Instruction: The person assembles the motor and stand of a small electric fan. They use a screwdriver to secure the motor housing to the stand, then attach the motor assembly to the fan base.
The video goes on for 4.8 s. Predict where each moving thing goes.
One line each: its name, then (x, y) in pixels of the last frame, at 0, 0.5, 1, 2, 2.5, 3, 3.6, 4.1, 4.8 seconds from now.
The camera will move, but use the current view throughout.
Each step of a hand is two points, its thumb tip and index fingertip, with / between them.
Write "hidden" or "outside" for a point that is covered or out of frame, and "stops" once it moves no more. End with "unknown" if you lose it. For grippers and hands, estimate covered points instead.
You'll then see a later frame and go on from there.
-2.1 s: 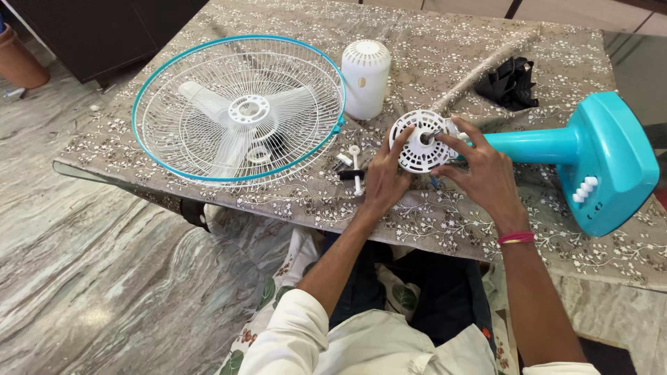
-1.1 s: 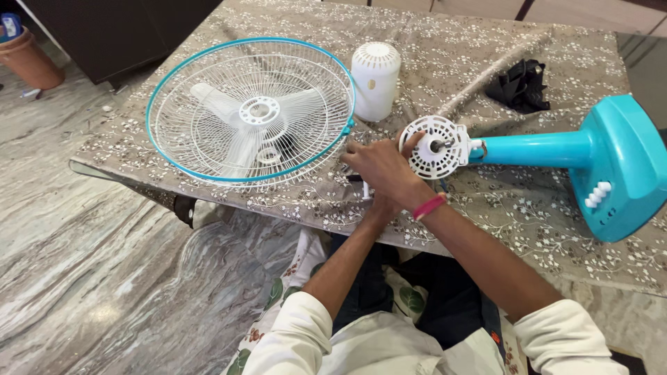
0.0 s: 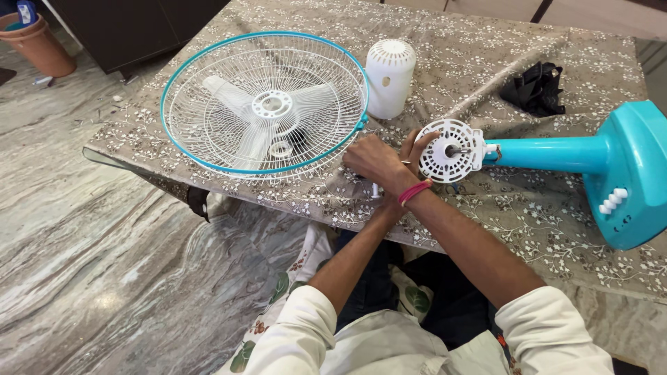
yellow screwdriver: hidden hidden (487, 172) (472, 173) (470, 172) (467, 170) (459, 172) (470, 174) (485, 177)
right hand: (360, 162)/(366, 162) (354, 164)/(358, 161) (461, 163)/(464, 155) (454, 170)/(454, 163) (454, 168)/(457, 160) (454, 167)/(457, 159) (452, 167)/(458, 162) (445, 160)/(458, 163) (457, 170)/(466, 161)

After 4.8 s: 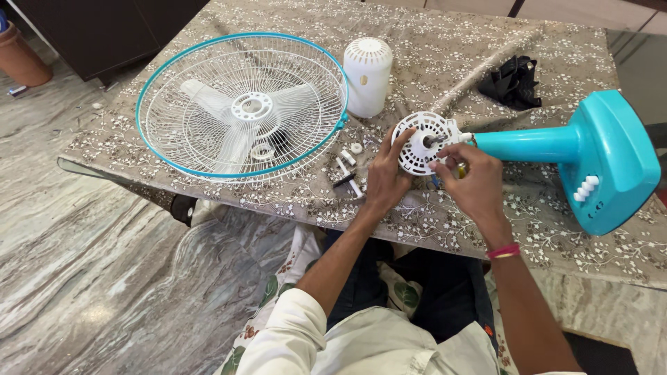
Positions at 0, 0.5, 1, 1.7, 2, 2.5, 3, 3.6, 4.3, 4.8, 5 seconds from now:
yellow screwdriver: (461, 170) hidden hidden (456, 169) (450, 167) (444, 165) (451, 162) (459, 159) stops
right hand: (434, 164)/(442, 155) (426, 160)/(430, 150) (431, 157)/(434, 151) (432, 161)/(434, 153) (430, 162)/(434, 156) (427, 161)/(431, 156) (426, 156)/(431, 153) (424, 158)/(447, 163) (432, 156)/(444, 154) (434, 157)/(442, 154) (465, 155)/(464, 157)

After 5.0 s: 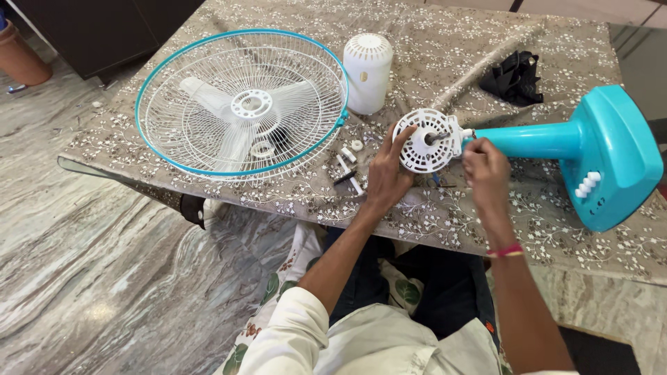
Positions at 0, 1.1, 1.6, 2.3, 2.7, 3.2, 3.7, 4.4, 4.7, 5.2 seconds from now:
right hand: (465, 155)/(464, 157) (481, 153)/(482, 145) (482, 155)/(480, 147) (461, 161)/(467, 148) (455, 158)/(461, 129) (452, 151)/(464, 132) (457, 154)/(465, 131) (451, 159)/(452, 138) (453, 165)/(464, 132) (454, 165)/(459, 136)

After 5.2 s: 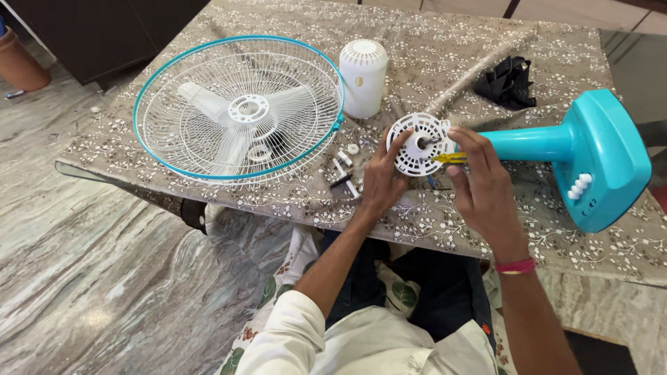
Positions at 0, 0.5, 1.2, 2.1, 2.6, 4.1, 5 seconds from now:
fan motor with white perforated housing: (418, 145) (420, 146) (420, 146) (421, 148) (441, 160) (444, 161) (417, 141)
yellow screwdriver: (449, 158) (450, 162) (451, 165) (467, 180) hidden hidden hidden
left hand: (412, 164)/(409, 130) (411, 166)/(410, 131) (412, 166)/(410, 133) (409, 168)/(417, 133) (424, 175)/(439, 156) (426, 177)/(441, 154) (403, 166)/(403, 133)
right hand: (448, 169)/(453, 140) (441, 162)/(457, 151) (448, 159)/(464, 158) (465, 146)/(462, 152) (362, 160)/(344, 152) (347, 147)/(352, 139) (437, 142)/(443, 134)

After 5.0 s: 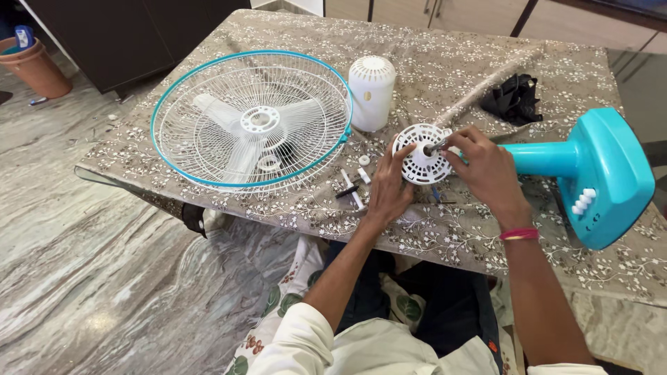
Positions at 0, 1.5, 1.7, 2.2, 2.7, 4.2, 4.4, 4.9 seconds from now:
yellow screwdriver: hidden hidden hidden (496, 146) (473, 148) (472, 144) (463, 149) (471, 147)
right hand: (443, 154)/(449, 147) (442, 157)/(444, 149) (442, 156)/(444, 146) (485, 144)/(491, 133) (488, 128)/(501, 133) (464, 136)/(474, 112) (467, 145)/(470, 117) (468, 139)/(488, 139)

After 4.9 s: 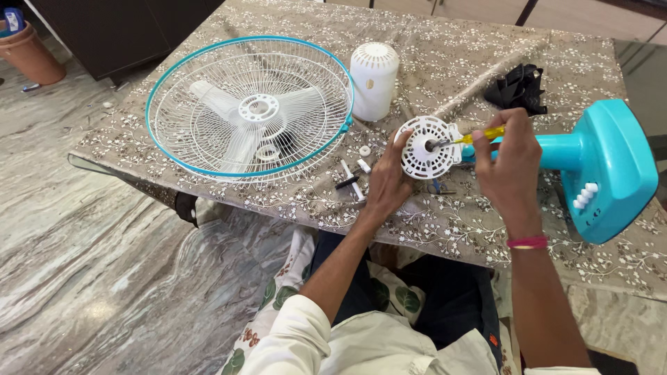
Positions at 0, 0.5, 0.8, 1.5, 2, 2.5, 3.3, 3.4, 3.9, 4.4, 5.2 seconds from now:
fan motor with white perforated housing: (426, 147) (446, 156) (446, 162) (449, 164) (426, 154) stops
yellow screwdriver: (476, 136) hidden hidden hidden (466, 122) (446, 127) (449, 133) (449, 134) (448, 133) (446, 133) hidden
left hand: (413, 167)/(406, 130) (428, 180)/(424, 156) (430, 185)/(444, 156) (428, 191)/(433, 167) (421, 177)/(413, 138) (416, 173)/(407, 137) (413, 172)/(405, 137) (414, 173)/(406, 138) (413, 173)/(407, 136) (408, 175)/(407, 136) (420, 181)/(412, 142)
right hand: (473, 128)/(494, 129) (363, 141)/(348, 139) (354, 157)/(341, 156) (358, 147)/(355, 144) (438, 128)/(434, 121) (427, 138)/(428, 128) (430, 136)/(429, 130) (429, 138)/(429, 131) (427, 139)/(432, 133) (429, 139)/(431, 132) (429, 146)/(435, 136)

